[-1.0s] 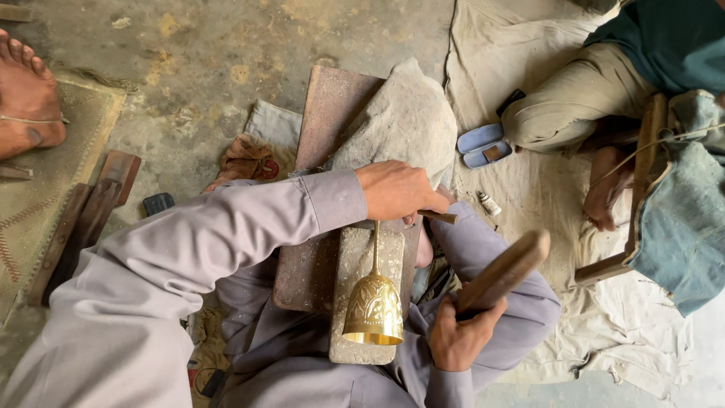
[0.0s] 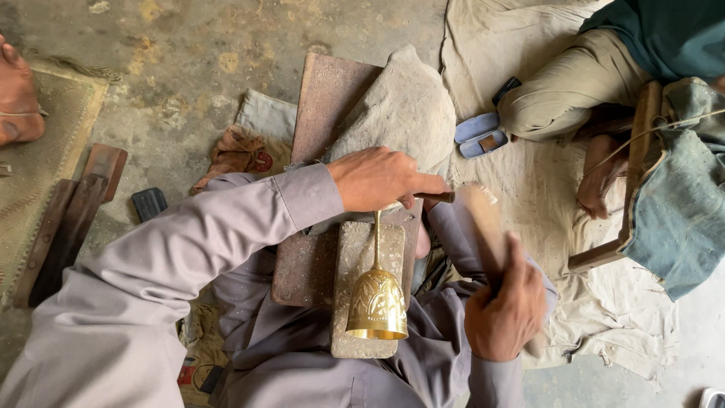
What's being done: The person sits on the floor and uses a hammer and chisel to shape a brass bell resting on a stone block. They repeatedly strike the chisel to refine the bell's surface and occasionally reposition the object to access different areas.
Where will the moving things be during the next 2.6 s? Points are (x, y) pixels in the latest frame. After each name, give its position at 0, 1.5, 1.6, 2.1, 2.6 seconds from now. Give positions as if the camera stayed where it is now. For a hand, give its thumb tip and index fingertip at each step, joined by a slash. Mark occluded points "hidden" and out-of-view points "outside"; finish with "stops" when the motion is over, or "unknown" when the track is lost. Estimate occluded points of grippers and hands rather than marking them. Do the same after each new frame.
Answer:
wooden mallet stick: (489, 244) (505, 185) (509, 213) (514, 235) (493, 218)
small metal chisel: (432, 196) (411, 179) (421, 187) (419, 194) (404, 185)
left hand: (414, 192)/(447, 184) (406, 192)/(411, 174) (410, 192)/(422, 180) (405, 201)/(434, 184) (399, 188)/(414, 175)
right hand: (492, 287)/(532, 245) (524, 240)/(525, 190) (514, 251)/(531, 203) (503, 261)/(526, 223) (504, 233)/(515, 189)

